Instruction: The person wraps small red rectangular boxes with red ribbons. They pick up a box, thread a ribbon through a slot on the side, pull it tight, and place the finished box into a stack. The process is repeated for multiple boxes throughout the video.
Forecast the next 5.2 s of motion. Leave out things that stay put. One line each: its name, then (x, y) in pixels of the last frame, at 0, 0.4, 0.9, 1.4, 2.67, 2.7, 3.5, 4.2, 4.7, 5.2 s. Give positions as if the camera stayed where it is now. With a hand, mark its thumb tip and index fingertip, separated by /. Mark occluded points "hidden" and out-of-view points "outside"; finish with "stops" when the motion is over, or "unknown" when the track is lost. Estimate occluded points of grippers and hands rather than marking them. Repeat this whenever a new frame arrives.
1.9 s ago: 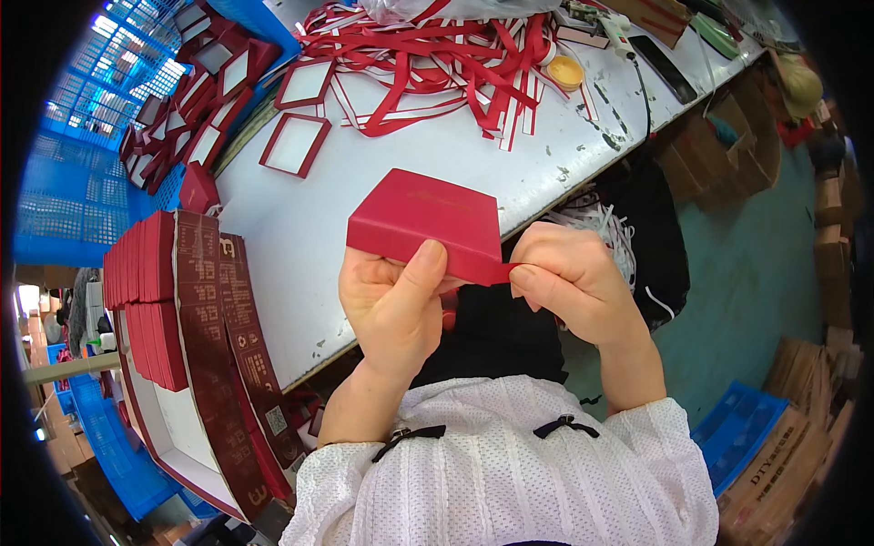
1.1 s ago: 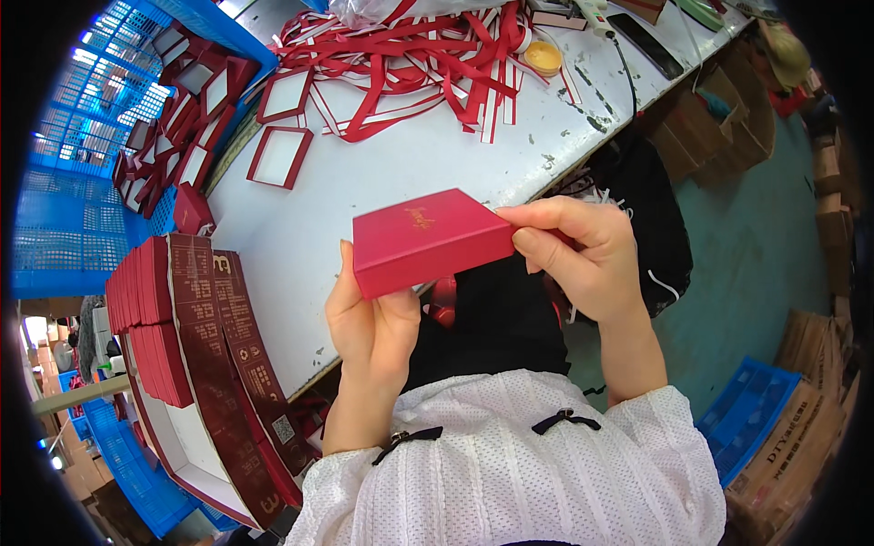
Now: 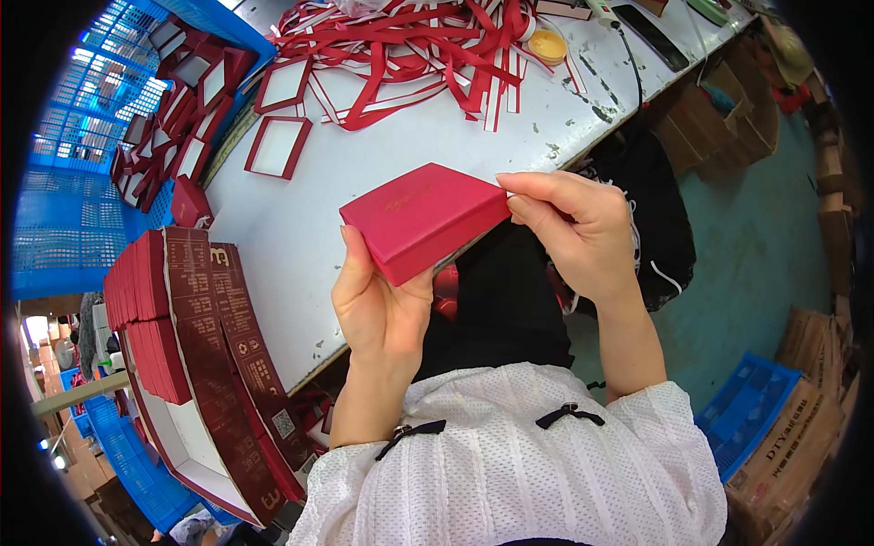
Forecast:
red jewelry box lid: (421, 217) (427, 225) (422, 214) (421, 221) (453, 267) (452, 267) (410, 363) (152, 362) hidden hidden
red ribbon strip: (457, 236) (460, 241) (463, 241) (466, 249) (486, 270) (486, 270) hidden hidden hidden hidden
red ribbon strip: hidden hidden hidden hidden hidden hidden hidden (403, 149) (364, 254) (428, 215)
left hand: (335, 230)/(369, 210) (337, 241)/(373, 207) (339, 222)/(376, 204) (339, 244)/(386, 217) (409, 238)/(457, 221) (411, 238)/(460, 222) (388, 356)/(387, 350) (138, 367)/(143, 355) (309, 314)/(303, 301) (348, 189)/(364, 197)
right hand: (521, 202)/(507, 177) (521, 217)/(512, 200) (523, 221)/(523, 203) (511, 215)/(514, 194) (481, 299)/(489, 248) (477, 307)/(477, 265) (483, 114)/(500, 88) (446, 176)/(438, 171) (398, 223)/(386, 184) (484, 235)/(485, 202)

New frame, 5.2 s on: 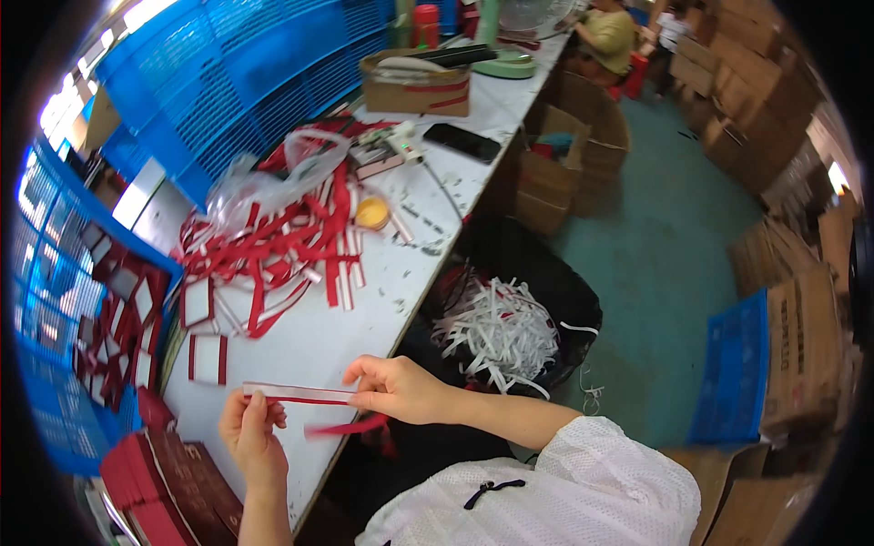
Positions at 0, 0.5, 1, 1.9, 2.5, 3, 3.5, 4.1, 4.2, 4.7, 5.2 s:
red jewelry box lid: (208, 358) (208, 358) (208, 358) (208, 358) (220, 349) (316, 420) (257, 413) (286, 417) stops
red ribbon strip: (314, 397) (371, 448) (352, 406) (354, 436) (428, 398) (365, 380) (369, 410) (323, 431) (326, 432) stops
white backing paper strip: (294, 392) (342, 380) (386, 369) hidden hidden hidden hidden hidden hidden hidden hidden
left hand: (258, 394)/(270, 397) (339, 416)/(344, 422) (327, 423)/(340, 419) (344, 406)/(358, 400) (219, 374)/(219, 367) (257, 425)/(288, 408) (304, 429)/(282, 412) (270, 426)/(286, 405) (271, 426)/(290, 406) (306, 424)/(296, 409) (260, 433)/(266, 413)
right hand: (359, 398)/(351, 374) (353, 422)/(357, 414) (411, 349)/(407, 352) (378, 404)/(371, 373) (452, 351)/(444, 363) (345, 373)/(341, 336) (347, 376)/(342, 370) (337, 429)/(312, 374) (341, 428)/(316, 372) (349, 427)/(322, 377) (368, 409)/(354, 398)

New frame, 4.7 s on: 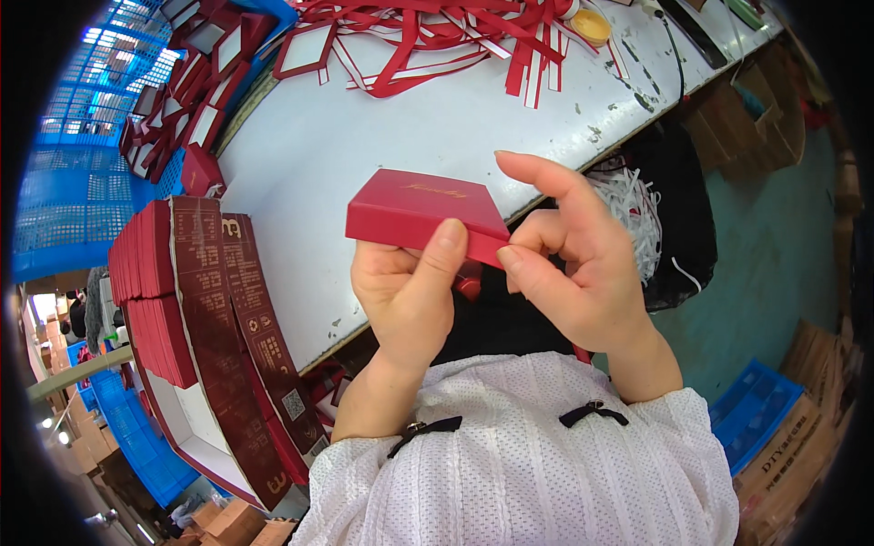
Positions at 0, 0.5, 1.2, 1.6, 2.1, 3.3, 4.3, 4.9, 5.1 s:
red jewelry box lid: (425, 212) (420, 204) (434, 204) (444, 191) (424, 182) (475, 227) (459, 222) (215, 442) (94, 387)
red ribbon strip: (486, 250) (480, 243) (467, 237) (484, 217) (467, 230) (520, 235) hidden hidden hidden
left hand: (450, 228)/(443, 198) (359, 220)/(383, 189) (369, 240)/(413, 198) (339, 201)/(373, 183) (363, 224)/(409, 175) (425, 205)/(478, 183) (475, 221)/(452, 190) (198, 455)/(214, 430) (95, 442)/(93, 418)
right hand: (517, 256)/(513, 165) (541, 240)/(530, 216) (520, 235)/(513, 218) (557, 200)/(544, 174) (510, 240)/(497, 207) (547, 228)/(551, 200) (475, 230)/(507, 249) (546, 81)/(545, 71) (558, 79)/(551, 68)

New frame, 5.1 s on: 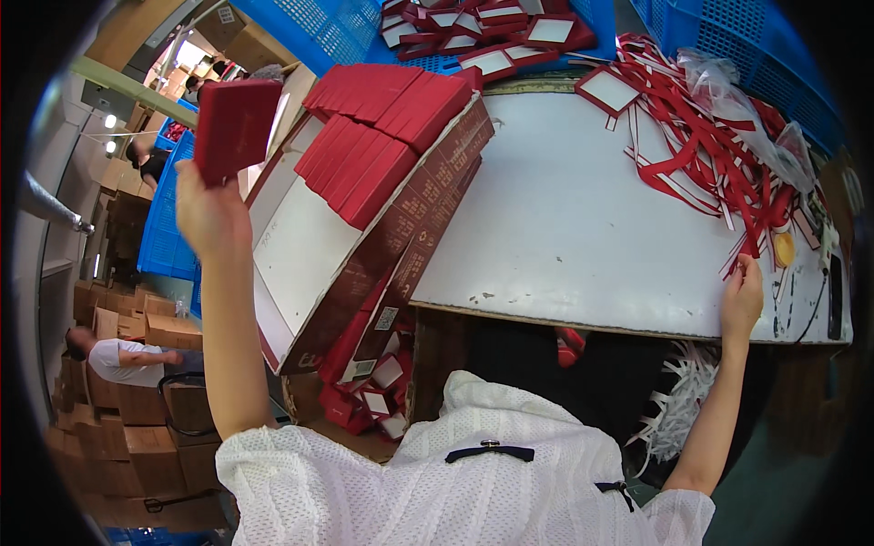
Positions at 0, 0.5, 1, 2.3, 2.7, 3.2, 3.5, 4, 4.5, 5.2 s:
red jewelry box lid: (236, 128) (303, 132) hidden hidden hidden hidden hidden hidden hidden hidden
red jewelry box lid: (609, 90) (609, 90) (609, 90) (609, 90) (609, 90) (609, 90) (608, 91) (687, 188) (727, 282) (709, 283)
red ribbon strip: (744, 248) (747, 258) (622, 352) (624, 286) (560, 319) (735, 402) (748, 439) (727, 339) (766, 325) (701, 348)
white backing paper strip: hidden hidden (624, 365) (716, 353) (741, 412) hidden hidden hidden hidden hidden
left hand: (180, 163)/(201, 146) (287, 128)/(287, 129) (607, 362)/(618, 349) (559, 251)/(578, 257) (492, 217)/(477, 234) (710, 307)/(731, 301) (613, 121)/(607, 102) (625, 168)/(661, 176) (654, 235)/(700, 257) (680, 269)/(699, 269)
right hand: (742, 267)/(743, 256) (743, 295)/(746, 278) (624, 380)/(653, 350) (756, 389)/(756, 383) (743, 410)/(748, 411) (749, 409)/(751, 403) (749, 456)/(724, 462) (725, 348)/(709, 349) (744, 323)/(755, 325) (703, 375)/(700, 385)

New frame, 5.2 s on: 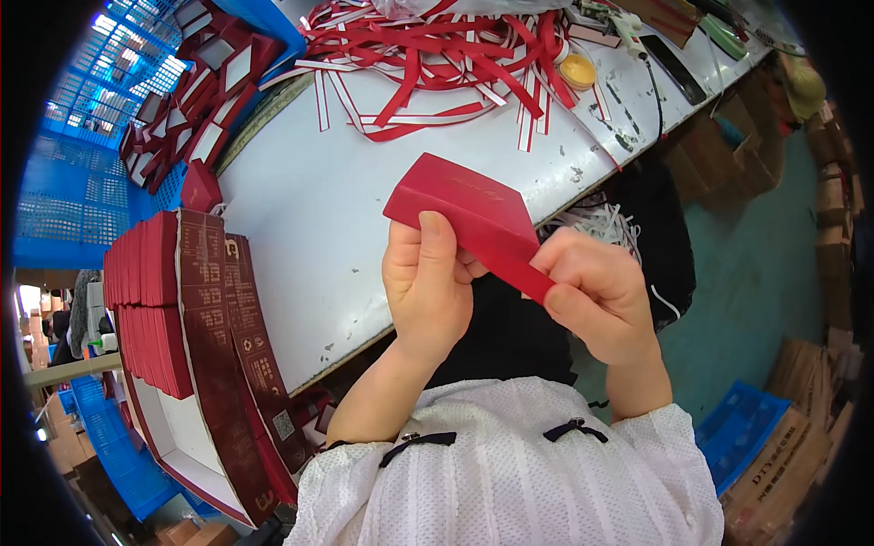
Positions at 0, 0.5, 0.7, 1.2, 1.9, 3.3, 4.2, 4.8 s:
red jewelry box lid: (462, 207) (461, 219) (421, 215) (429, 232) (454, 217) (440, 226) (445, 191) (440, 218)
red ribbon strip: (516, 270) (516, 275) (518, 283) (512, 286) (518, 276) (471, 240) (472, 247) (487, 225)
left hand: (421, 220)/(450, 195) (417, 241)/(455, 212) (431, 259)/(448, 214) (387, 242)/(425, 213) (474, 259)/(450, 216) (345, 246)/(357, 224) (455, 248)/(440, 193) (351, 229)/(374, 212)
right hand: (544, 292)/(552, 300) (553, 299)/(564, 312) (566, 301)/(573, 311) (553, 305)/(561, 312) (547, 291)/(561, 304) (525, 214)/(513, 203) (498, 256)/(495, 233) (542, 213)/(536, 194)

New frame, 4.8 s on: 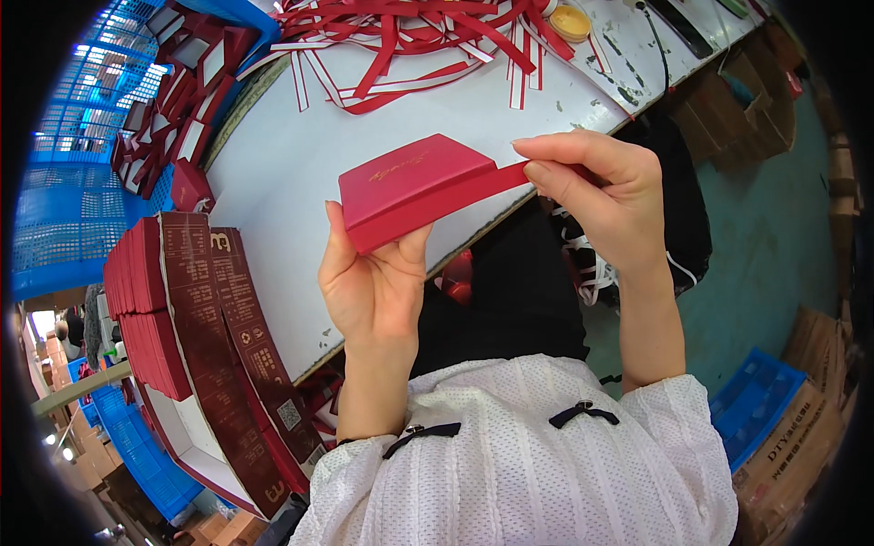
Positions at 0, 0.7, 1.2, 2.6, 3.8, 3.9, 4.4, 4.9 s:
red jewelry box lid: (414, 187) (411, 180) (442, 204) (442, 211) (397, 234) (389, 230) (414, 234) (437, 241)
red ribbon strip: (471, 191) (461, 190) (458, 190) (453, 210) (423, 224) (414, 220) (429, 254) (450, 267)
left hand: (324, 209)/(344, 189) (445, 274)/(403, 226) (448, 206)/(431, 182) (428, 203)/(431, 189) (401, 234)/(368, 220) (392, 228)/(340, 199) (392, 236)/(393, 223) (428, 242)/(413, 228)
right hand: (535, 172)/(527, 151) (480, 183)/(467, 184) (482, 185)/(478, 170) (467, 211)/(461, 196) (454, 209)/(446, 204) (448, 209)/(439, 205) (457, 251)/(447, 226) (472, 250)/(483, 213)

